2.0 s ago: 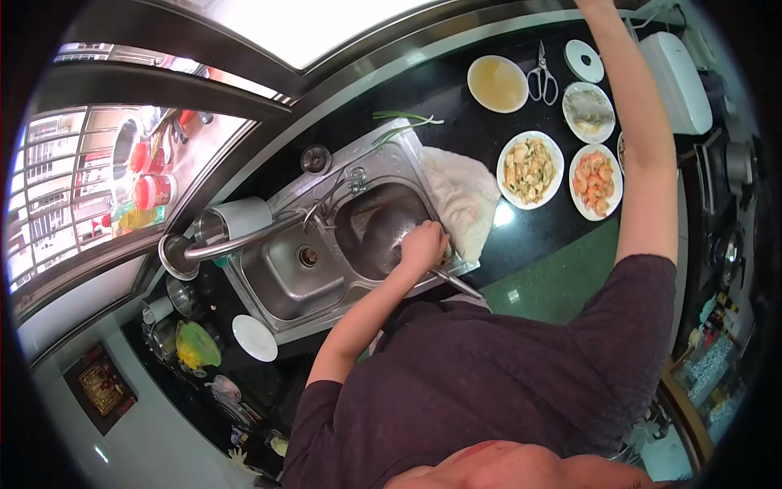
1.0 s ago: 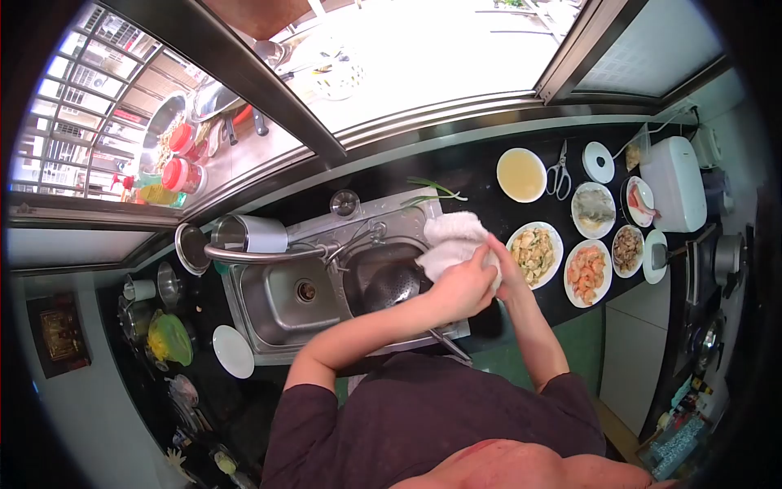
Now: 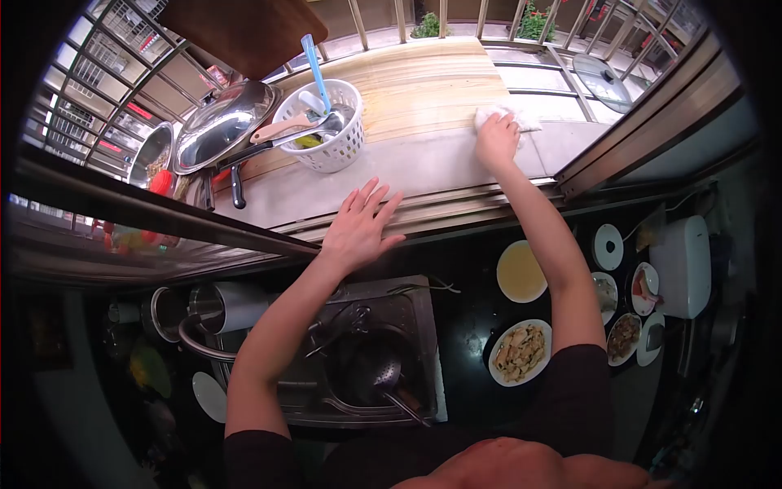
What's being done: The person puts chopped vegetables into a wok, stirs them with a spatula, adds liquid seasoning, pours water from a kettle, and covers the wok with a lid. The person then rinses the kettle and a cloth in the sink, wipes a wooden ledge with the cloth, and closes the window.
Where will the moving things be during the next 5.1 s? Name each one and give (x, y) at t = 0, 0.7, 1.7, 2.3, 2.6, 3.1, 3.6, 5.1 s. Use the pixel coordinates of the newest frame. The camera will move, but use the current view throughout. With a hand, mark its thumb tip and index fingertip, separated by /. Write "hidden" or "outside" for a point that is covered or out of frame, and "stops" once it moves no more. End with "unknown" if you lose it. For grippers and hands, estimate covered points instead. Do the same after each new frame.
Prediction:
white cloth: (503, 120) (452, 43) (373, 53) (381, 126) (425, 123) (367, 57) (332, 140) (304, 195)
white perforated utensil basket: (321, 126) (321, 126) (321, 126) (321, 126) (321, 126) (301, 88) (311, 72) (290, 140)
right hand: (487, 126)/(498, 115) (445, 53)/(431, 46) (369, 65)/(363, 54) (402, 133)/(381, 133) (451, 138)/(426, 125) (357, 69)/(349, 62) (317, 148)/(298, 151) (316, 220)/(299, 221)

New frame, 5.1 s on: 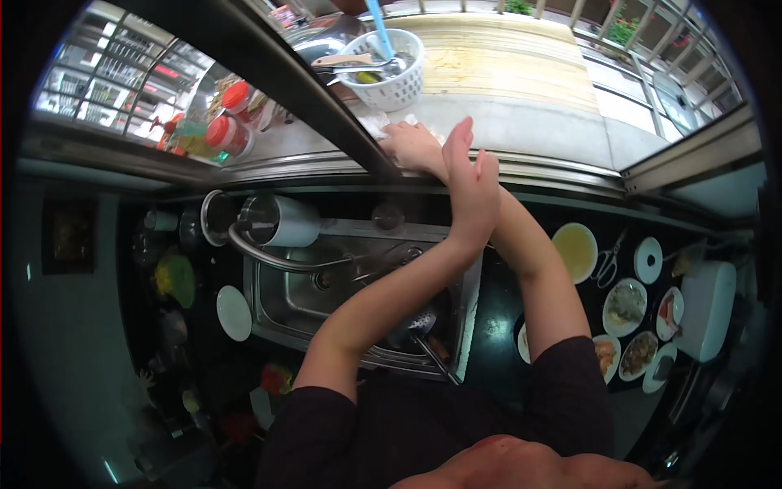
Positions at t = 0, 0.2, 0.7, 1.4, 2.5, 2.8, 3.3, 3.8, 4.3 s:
white cloth: (385, 128) (440, 131) (577, 134) (403, 136) (371, 313) (335, 289) stops
white electric kettle: (280, 222) (280, 222) (280, 222) (280, 222) (280, 222) (280, 222) (280, 222) (248, 232) (246, 232)
left hand: (483, 155)/(464, 122) (454, 245)/(463, 207) (389, 332)/(399, 318) (392, 343)/(402, 331) (281, 359)/(286, 353) (251, 335)/(255, 329) (239, 246)/(235, 231) (248, 225)/(245, 210) (246, 224)/(243, 210)
right hand: (399, 150)/(381, 148) (470, 151)/(445, 148) (588, 140)/(587, 121) (409, 152)/(397, 146) (331, 341)/(317, 335) (314, 312)/(311, 300) (327, 332)/(331, 319) (331, 327)/(335, 315) (330, 317)/(334, 306)

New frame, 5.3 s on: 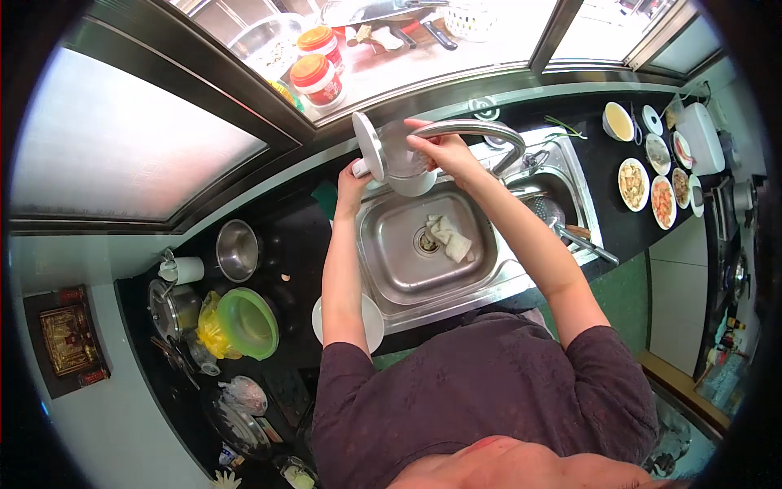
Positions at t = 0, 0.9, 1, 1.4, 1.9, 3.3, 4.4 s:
white electric kettle: (407, 159) (377, 207) (367, 231) (407, 294) (544, 223) (672, 113) (663, 114)
curved steel faucet spout: (480, 127) (482, 157) (481, 165) (459, 157) (459, 157) (459, 157) (482, 165)
left hand: (377, 172)/(373, 163) (354, 238)/(344, 223) (344, 264)/(333, 248) (392, 331)/(376, 305) (543, 254)/(531, 228) (672, 112)/(669, 104) (447, 230)/(443, 195)
right hand: (411, 141)/(407, 124) (430, 201)/(424, 195) (438, 213)/(430, 206) (446, 355)/(425, 340) (620, 273)/(634, 235) (681, 226)/(680, 217) (482, 253)/(477, 251)

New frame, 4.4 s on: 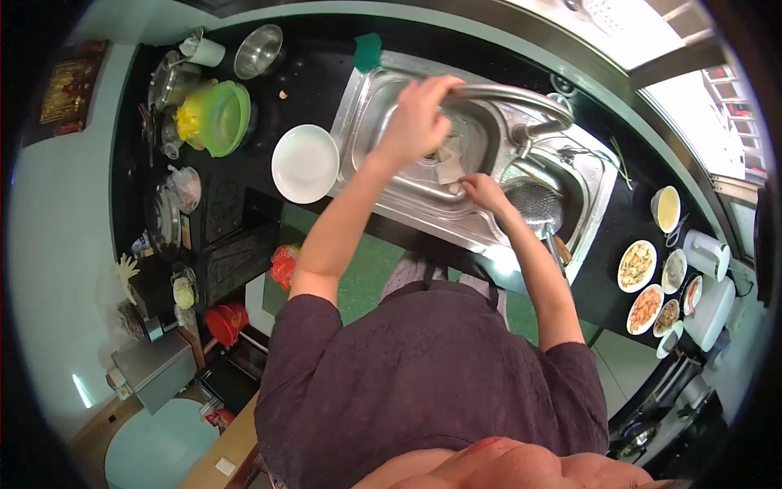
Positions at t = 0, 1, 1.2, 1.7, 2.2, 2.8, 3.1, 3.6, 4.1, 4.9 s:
white cloth: (447, 160) (436, 138) (440, 137) (444, 135) (434, 138) (441, 158) (436, 149) (433, 159) (441, 157) (431, 155)
curved steel faucet spout: (519, 97) (520, 134) stops
left hand: (440, 117)/(459, 82) (436, 138)/(443, 143) (444, 135)/(452, 139) (435, 147)/(433, 140) (422, 149)/(421, 142) (426, 152)/(432, 151) (421, 138)/(427, 140) (425, 169)/(413, 158) (420, 148)/(423, 144) (426, 138)/(435, 139)
right hand: (465, 186)/(462, 183) (437, 139)/(438, 144) (451, 133)/(450, 135) (456, 121)/(462, 121) (434, 137)/(432, 141) (428, 148)/(436, 148) (428, 141)/(437, 148) (438, 138)/(436, 136) (429, 134)/(432, 132) (414, 132)/(421, 131)

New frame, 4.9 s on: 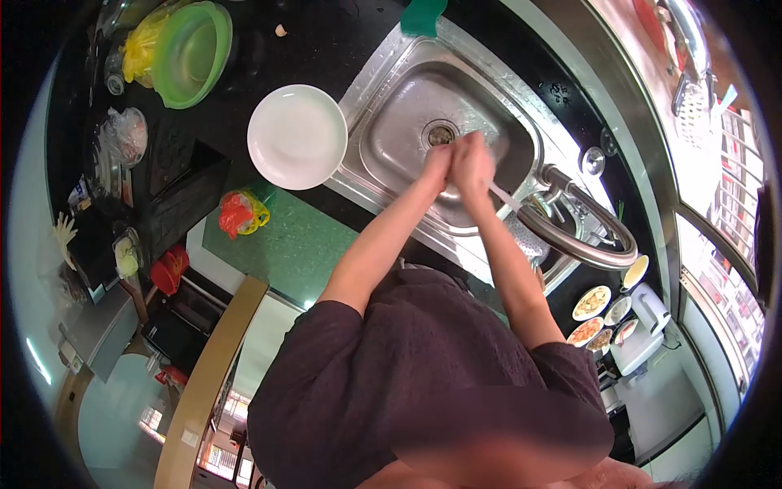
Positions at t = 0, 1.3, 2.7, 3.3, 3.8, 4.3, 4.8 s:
white cloth: (453, 161) (462, 149) (455, 155) (473, 138) (483, 167) (492, 173) (483, 186)
left hand: (458, 144)/(465, 147) (489, 184)/(483, 170) (442, 133)/(452, 137) (458, 133)/(468, 156) (485, 161)/(490, 166) (488, 176)/(494, 184) (471, 170)/(468, 171)
right hand: (455, 144)/(462, 143) (495, 153)/(476, 155) (459, 162)/(474, 150) (475, 152)/(479, 152) (488, 157)/(495, 153) (506, 169)/(482, 153) (454, 156)/(446, 148)

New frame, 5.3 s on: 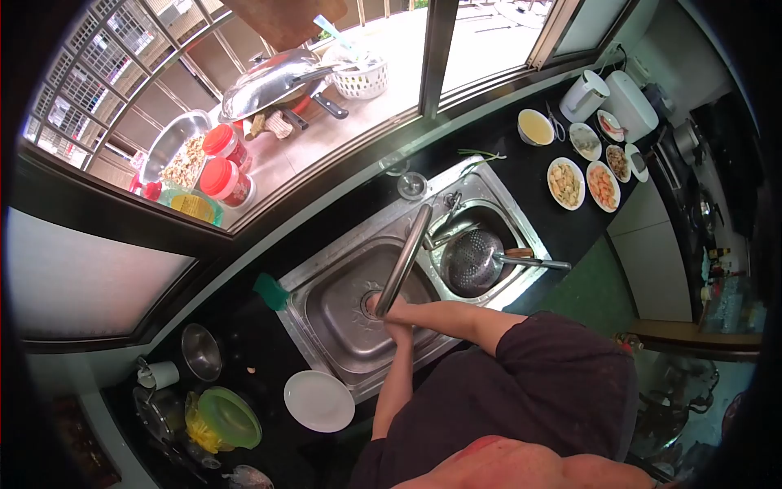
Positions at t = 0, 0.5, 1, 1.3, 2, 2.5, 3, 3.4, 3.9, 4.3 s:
white cloth: (403, 311) (416, 312) (429, 302) (488, 267) (555, 121) (499, 60) (417, 79) (467, 55) (404, 28) (358, 63)
left hand: (399, 311)/(394, 306) (414, 305)/(423, 303) (393, 310)/(402, 310) (444, 292)/(454, 281) (537, 142)/(520, 128) (490, 101)/(486, 90) (422, 71)/(398, 62) (441, 76)/(431, 57) (445, 80)/(436, 66) (444, 81)/(435, 67)
right hand: (375, 310)/(375, 307) (395, 293)/(396, 292) (458, 283)/(453, 282) (467, 261)/(457, 274) (555, 84)/(541, 89) (488, 40)/(491, 45) (417, 92)/(406, 72) (468, 50)/(463, 41) (392, 28)/(396, 18) (343, 61)/(330, 61)

